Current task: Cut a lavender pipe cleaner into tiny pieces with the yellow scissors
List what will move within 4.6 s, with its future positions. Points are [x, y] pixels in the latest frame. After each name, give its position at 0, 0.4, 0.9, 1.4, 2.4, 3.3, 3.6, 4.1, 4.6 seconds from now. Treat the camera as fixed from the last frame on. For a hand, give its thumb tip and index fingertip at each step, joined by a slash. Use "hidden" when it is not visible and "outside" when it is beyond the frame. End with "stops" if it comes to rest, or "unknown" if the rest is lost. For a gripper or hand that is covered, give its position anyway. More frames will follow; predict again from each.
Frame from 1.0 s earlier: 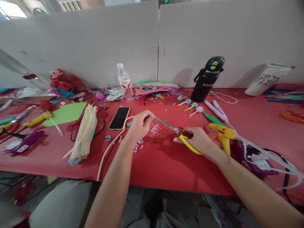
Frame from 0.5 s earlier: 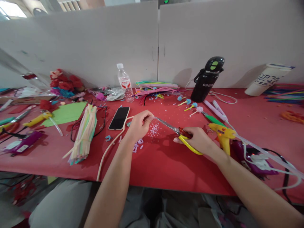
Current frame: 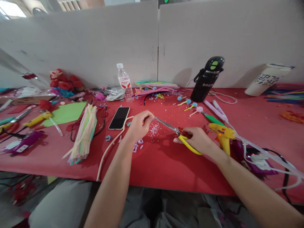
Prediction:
yellow-handled scissors: [181, 134] [181, 132] [177, 129] [185, 127] [189, 133] stops
short lavender pipe cleaner piece: [154, 117] [154, 117] [131, 122] hidden hidden hidden hidden hidden hidden
long cream pipe cleaner: [113, 142] [113, 142] [113, 142] [113, 142] [113, 142] [113, 142] [122, 131] [116, 138] [116, 135]
left hand: [153, 117]/[153, 121] [153, 117]/[153, 121] [131, 121]/[130, 128] [131, 146]/[132, 147] [139, 137]/[140, 132] [136, 143]/[139, 137] [114, 148]/[116, 138] [95, 162]/[95, 154] [97, 162]/[99, 159]
right hand: [175, 140]/[189, 139] [176, 137]/[190, 137] [181, 135]/[185, 134] [187, 132]/[194, 131] [199, 140]/[197, 136] [197, 140]/[195, 138] stops

